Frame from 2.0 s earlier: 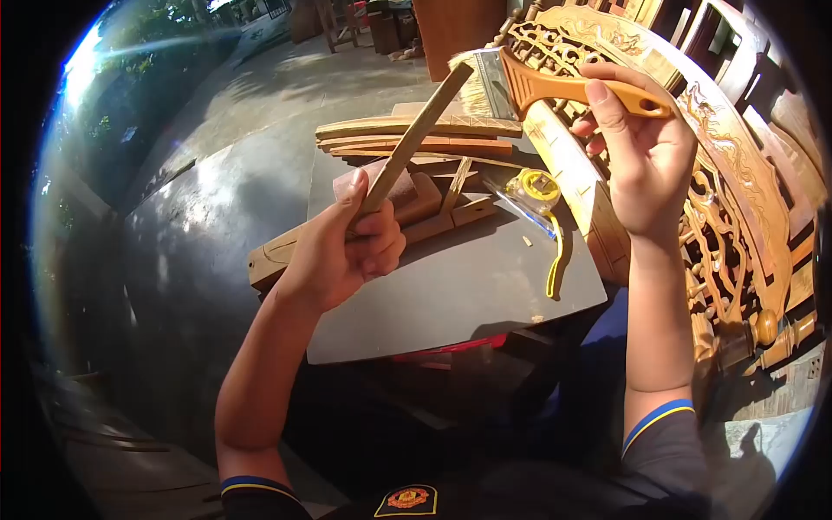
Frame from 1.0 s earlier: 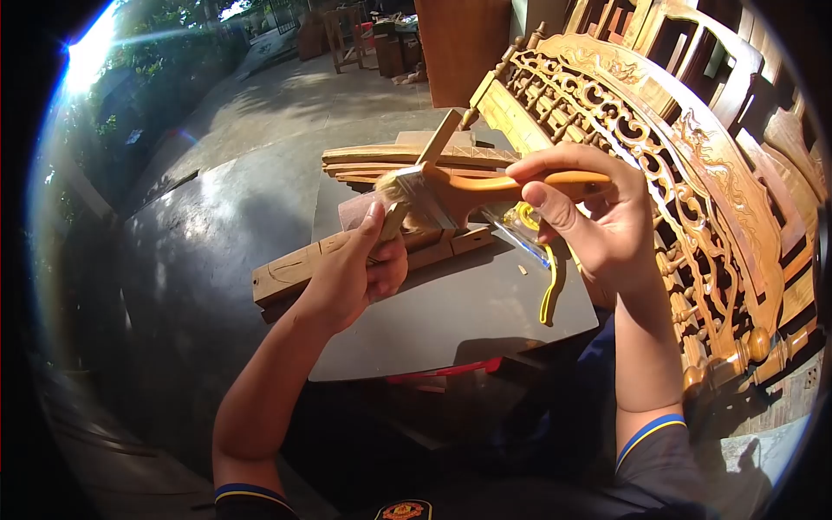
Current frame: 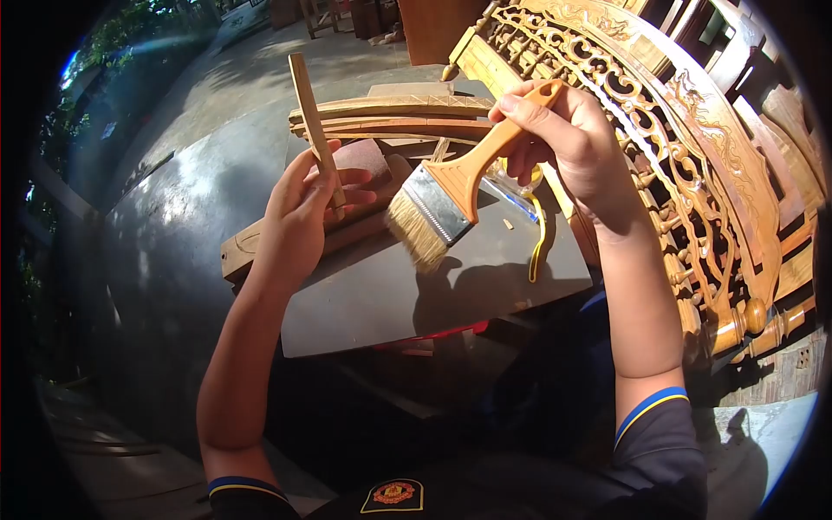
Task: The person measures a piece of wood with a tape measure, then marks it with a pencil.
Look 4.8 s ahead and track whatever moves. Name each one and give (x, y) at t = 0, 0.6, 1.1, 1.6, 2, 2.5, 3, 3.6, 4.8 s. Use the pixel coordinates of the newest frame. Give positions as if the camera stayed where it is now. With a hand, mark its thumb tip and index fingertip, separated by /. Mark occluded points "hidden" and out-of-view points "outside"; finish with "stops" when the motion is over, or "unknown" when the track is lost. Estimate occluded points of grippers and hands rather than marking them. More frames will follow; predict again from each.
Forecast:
thin wooden strip: (316, 133) (319, 128) (368, 175) (378, 255) (389, 239) (402, 230) (408, 167) (404, 159) (407, 190)
orange-handled paintbrush: (462, 179) (396, 175) stops
yellow tape measure: (523, 175) (523, 175) (514, 134) (427, 222) (421, 231) (421, 224) (490, 143) (481, 150) (460, 177)
left hand: (330, 167)/(347, 152) (333, 166)/(344, 171) (359, 188)/(376, 170) (377, 204)/(418, 222) (400, 236)/(420, 240) (399, 225)/(409, 232) (391, 197)/(404, 172) (393, 199)/(400, 159) (409, 216)/(413, 178)
right hand: (506, 100)/(494, 118) (497, 156)/(506, 115) (502, 157)/(511, 113) (438, 218)/(410, 201) (428, 220)/(403, 207) (430, 210)/(410, 200) (455, 134)/(478, 119) (441, 152)/(473, 125) (423, 207)/(431, 158)

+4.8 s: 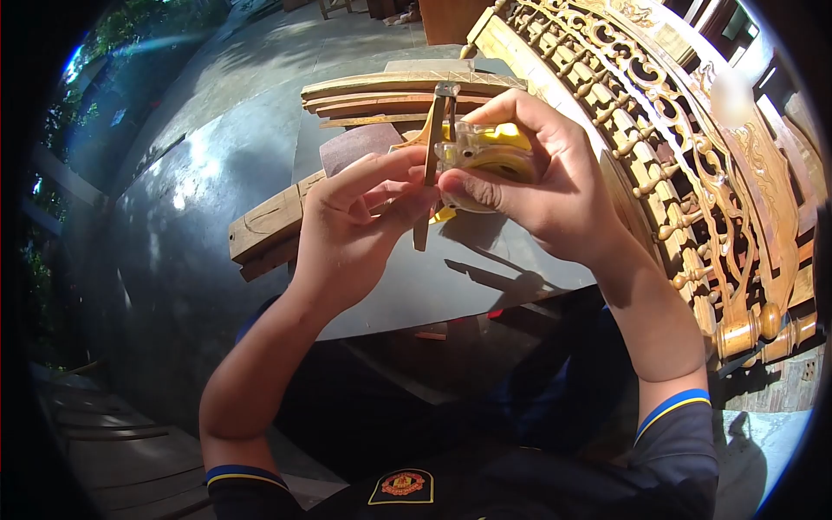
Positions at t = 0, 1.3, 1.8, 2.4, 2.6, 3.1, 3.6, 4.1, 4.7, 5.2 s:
thin wooden strip: (429, 166) (385, 158) (402, 165) (333, 148) (315, 144) (308, 139) (308, 137) (293, 141) (293, 142) (304, 142)
yellow tape measure: (491, 153) (440, 224) (429, 224) (416, 229) (419, 235) (440, 229) (442, 232) (442, 237) (447, 236) (457, 228)
left hand: (431, 195)/(435, 154) (387, 156)/(403, 139) (348, 138)/(379, 127) (249, 124)/(283, 113) (217, 128)/(244, 113) (192, 136)/(210, 118) (189, 137)/(209, 116) (163, 151)/(178, 117) (157, 156)/(174, 118) (177, 140)/(199, 114)
right hand: (448, 186)/(457, 132) (432, 233)/(413, 181) (424, 229)/(382, 129) (424, 225)/(415, 198) (426, 224)/(420, 196) (444, 215)/(439, 187) (445, 213)/(445, 192) (463, 222)/(442, 185) (460, 225)/(448, 186) (468, 236)/(452, 185)

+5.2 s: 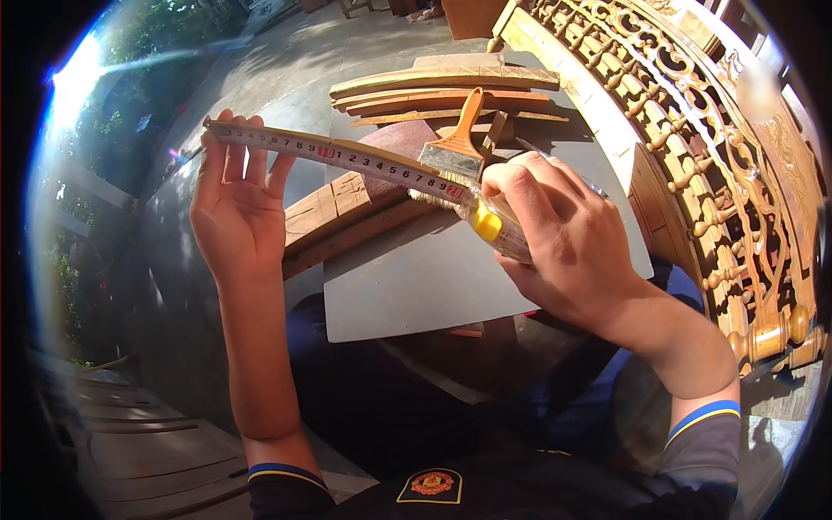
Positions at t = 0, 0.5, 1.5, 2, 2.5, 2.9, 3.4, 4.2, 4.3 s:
thin wooden strip: (335, 142) (326, 144) (326, 144) (321, 147) (322, 148) (323, 148) (304, 118) (382, 206) (330, 214)
yellow tape measure: (497, 227) (499, 228) (498, 228) (500, 229) (499, 228) (500, 227) (501, 221) (496, 246) (493, 236)
left hand: (203, 144)/(225, 118) (183, 160)/(199, 124) (187, 161)/(198, 122) (179, 165)/(190, 122) (181, 166)/(189, 127) (183, 165)/(194, 127) (191, 147)/(210, 112) (231, 122)/(249, 99) (224, 127)/(243, 101)
right hand: (507, 235)/(491, 183) (510, 228)/(494, 180) (502, 228)/(496, 181) (507, 225)/(497, 180) (509, 228)/(497, 181) (509, 225)/(497, 179) (504, 219)/(495, 188) (474, 239)/(475, 178) (471, 241)/(477, 172)

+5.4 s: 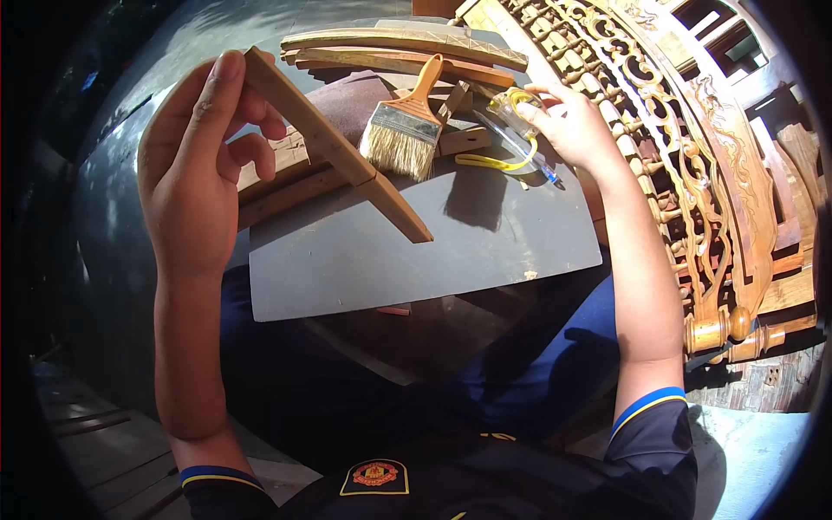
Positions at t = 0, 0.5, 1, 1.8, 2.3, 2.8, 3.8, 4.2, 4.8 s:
thin wooden strip: (335, 148) (346, 151) (383, 106) (378, 126) (403, 111) (420, 227) (281, 104) (235, 102) (290, 133)
orange-handled paintbrush: (411, 110) (411, 110) (411, 110) (411, 110) (411, 110) (411, 110) (411, 110) (407, 98) (381, 72)
carved curved wooden block: (289, 156) (289, 156) (289, 156) (289, 156) (289, 156) (289, 156) (289, 156) (289, 156) (325, 162)
long dark wooden slat: (312, 188) (312, 188) (312, 188) (312, 188) (312, 188) (312, 188) (312, 188) (303, 150) (295, 107)
left hand: (219, 66)/(259, 60) (209, 68)/(256, 60) (363, 119)/(352, 61) (324, 76)/(343, 116) (304, 86)/(310, 115) (433, 247)/(431, 187) (309, 135)/(276, 114) (280, 106)/(242, 116) (307, 175)/(280, 140)
right hand: (518, 110)/(527, 90) (480, 126)/(475, 107) (444, 193)/(451, 157) (455, 187)/(456, 164) (515, 152)/(502, 114) (471, 229)/(458, 215) (455, 155)/(434, 117) (460, 126)/(433, 100) (413, 88)/(417, 78)

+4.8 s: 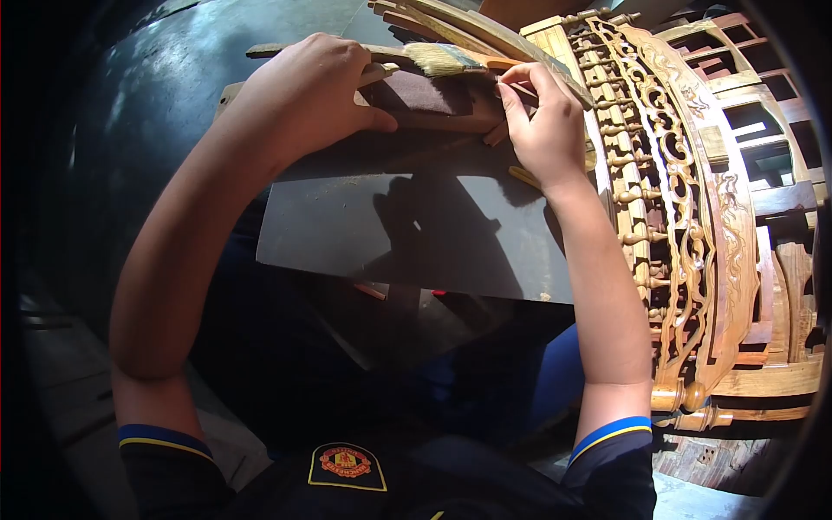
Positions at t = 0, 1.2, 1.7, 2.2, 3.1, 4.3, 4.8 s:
thin wooden strip: (369, 75) (397, 137) (407, 136) (182, 252) (112, 296) (106, 239) outside
orange-handled paintbrush: (474, 58) (472, 80) stops
carved curved wooden block: (390, 120) (426, 155) (416, 157) (427, 163) stops
long dark wooden slat: (380, 53) (390, 73) stops
left hand: (369, 124)/(353, 78) (399, 202)/(385, 131) (425, 199)/(400, 115) unknown
right hand: (502, 88)/(509, 80) (561, 135)/(575, 117) (551, 132)/(560, 114) (555, 128)/(561, 113) (554, 125)/(559, 111) (553, 122)/(551, 117) (553, 121)/(552, 118)

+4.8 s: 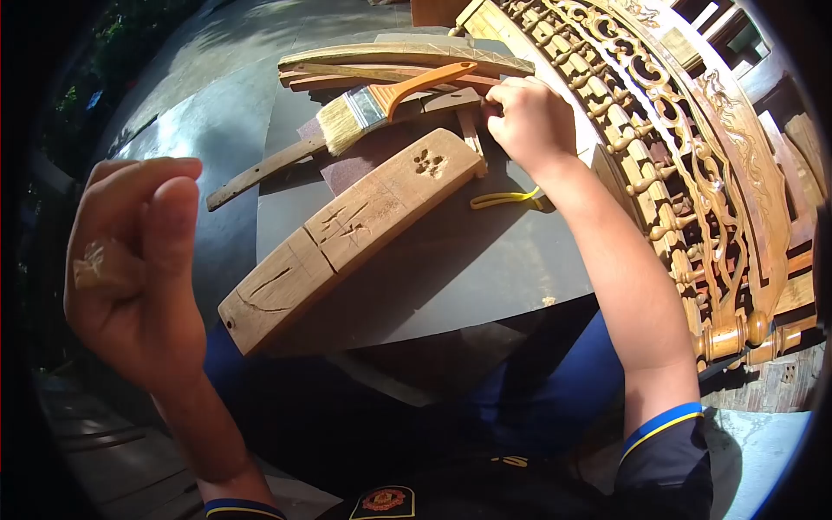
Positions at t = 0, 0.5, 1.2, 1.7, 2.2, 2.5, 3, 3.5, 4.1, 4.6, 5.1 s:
thin wooden strip: (104, 266) (312, 228) (350, 216) (356, 222) (328, 233) (321, 234) (332, 220) (336, 215) (346, 211) stops
long rusty metal file: hidden hidden (471, 52) (500, 49) (402, 190) (390, 210) (396, 222) (382, 213) (405, 226) (375, 210) (414, 230)
left hand: (191, 178)/(184, 162) (349, 266)/(317, 195) (336, 245)/(349, 183) (366, 231)/(366, 207) (329, 244)/(339, 214) (343, 220)/(332, 215) stops
right hand: (496, 110)/(494, 106) (484, 91)/(482, 82) (487, 67)/(481, 63) (495, 21)/(492, 13) (505, 260)/(486, 201) (492, 289)/(447, 230) (514, 310)/(457, 257) (497, 306)/(436, 241) (520, 325)/(454, 255) (479, 285)/(416, 239) (521, 304)/(462, 252)

